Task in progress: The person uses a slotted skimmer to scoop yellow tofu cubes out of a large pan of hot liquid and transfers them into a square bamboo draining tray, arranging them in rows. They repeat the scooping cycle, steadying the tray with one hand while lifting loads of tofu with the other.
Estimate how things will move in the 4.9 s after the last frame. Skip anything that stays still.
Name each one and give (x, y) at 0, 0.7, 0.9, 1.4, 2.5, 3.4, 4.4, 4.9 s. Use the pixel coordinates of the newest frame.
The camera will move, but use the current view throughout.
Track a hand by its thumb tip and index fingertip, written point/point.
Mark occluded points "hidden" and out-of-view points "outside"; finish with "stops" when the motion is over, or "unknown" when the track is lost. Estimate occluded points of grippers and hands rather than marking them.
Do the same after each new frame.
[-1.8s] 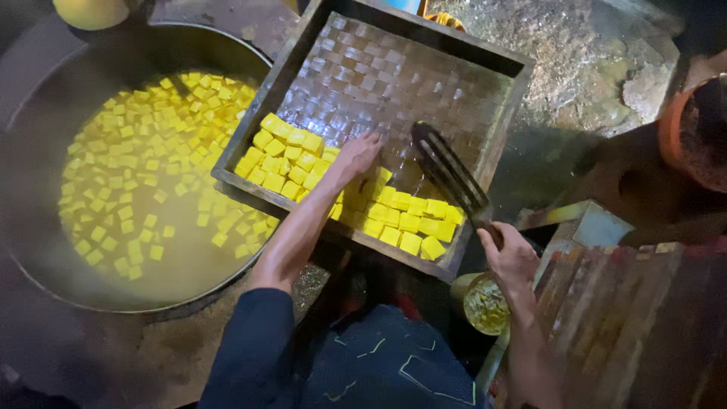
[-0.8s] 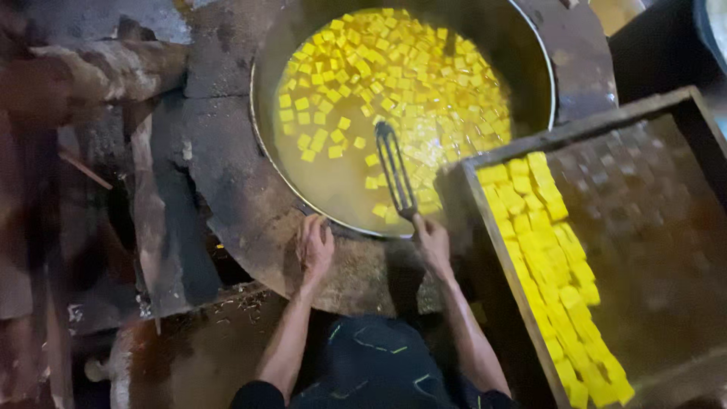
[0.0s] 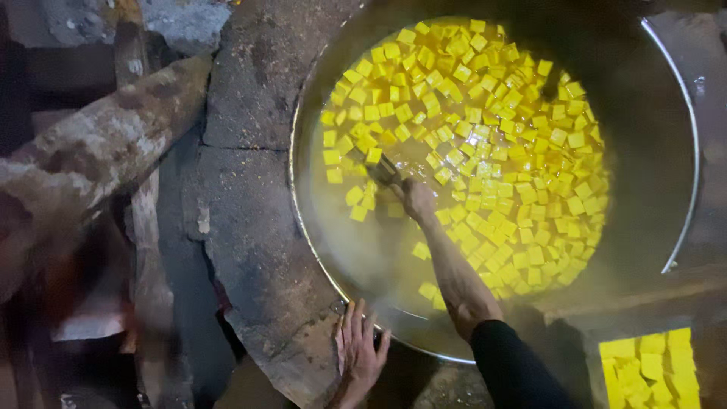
dark slotted skimmer: (391, 177) (423, 195) (405, 157) (524, 195) outside outside (404, 217) (407, 175)
scoop of yellow tofu cubes: hidden (420, 175) (402, 140) (534, 182) outside outside hidden hidden
left hand: (387, 332)/(372, 311) (386, 331)/(372, 311) (384, 330)/(369, 310) (367, 319)/(355, 296) outside outside/(577, 407) (395, 347)/(382, 323) (382, 337)/(371, 315)
right hand: (388, 184)/(402, 185) (428, 205)/(439, 209) (416, 184)/(424, 190) (536, 287)/(534, 284) outside outside (412, 237)/(428, 247) (424, 241)/(420, 242)

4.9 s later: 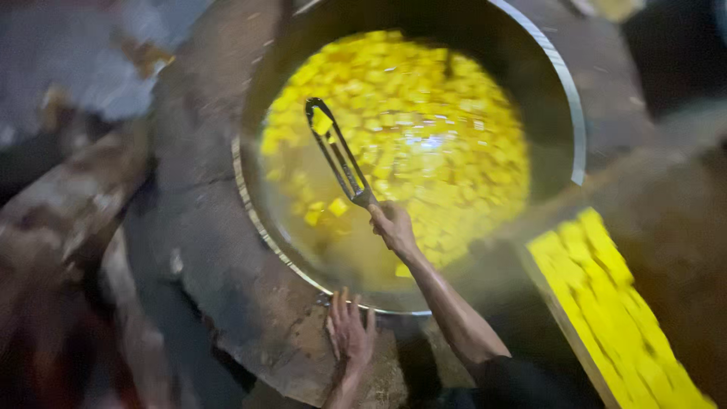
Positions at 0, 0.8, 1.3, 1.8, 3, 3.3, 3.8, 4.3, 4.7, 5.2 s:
dark slotted skimmer: (340, 156) outside outside (416, 224) (698, 397) outside outside outside (522, 265) (370, 239)
yellow tofu piece: (321, 120) outside hidden hidden hidden hidden hidden hidden hidden hidden
yellow tofu cube: hidden hidden hidden hidden (699, 349) outside outside hidden hidden hidden
left hand: (370, 309)/(355, 295) (497, 328)/(499, 313) (453, 328)/(455, 313) (369, 305)/(356, 288) (349, 313)/(344, 306) (503, 347)/(501, 332) outside outside (375, 308)/(368, 293) (387, 340)/(369, 321)
right hand: (372, 206)/(372, 211) outside outside (467, 301)/(467, 294) outside outside outside outside (556, 363)/(556, 352) (377, 255)/(390, 260)

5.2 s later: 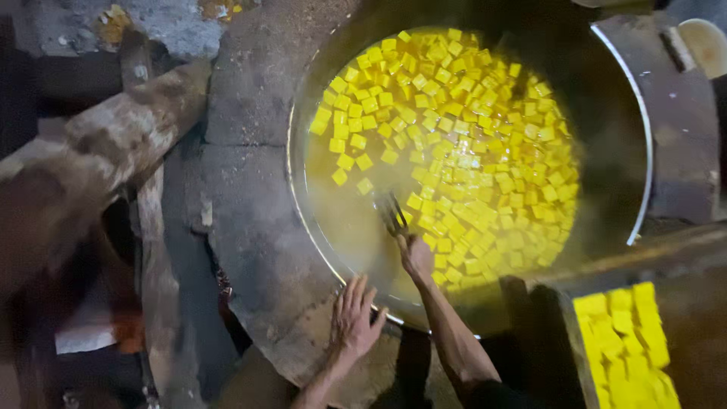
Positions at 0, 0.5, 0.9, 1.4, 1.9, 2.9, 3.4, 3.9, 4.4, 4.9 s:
dark slotted skimmer: (392, 214) (359, 119) (470, 155) (660, 357) (648, 356) (656, 370) (690, 372) (695, 291) (395, 223) (360, 134)
row of four yellow tofu cubes: hidden (360, 104) (462, 133) (646, 317) (619, 309) (616, 314) (619, 313) hidden hidden hidden
left hand: (383, 310)/(371, 288) (377, 315)/(364, 292) (358, 305)/(350, 290) (369, 273)/(366, 263) (528, 307)/(536, 300) (586, 291)/(640, 283) (628, 293)/(633, 292) (336, 252)/(337, 240) (358, 281)/(350, 267) (360, 299)/(353, 285)
right hand: (395, 231)/(405, 240) (367, 162)/(377, 165) (484, 234)/(475, 235) outside outside outside outside (637, 386)/(649, 383) (408, 253)/(413, 264) (358, 157)/(359, 167)

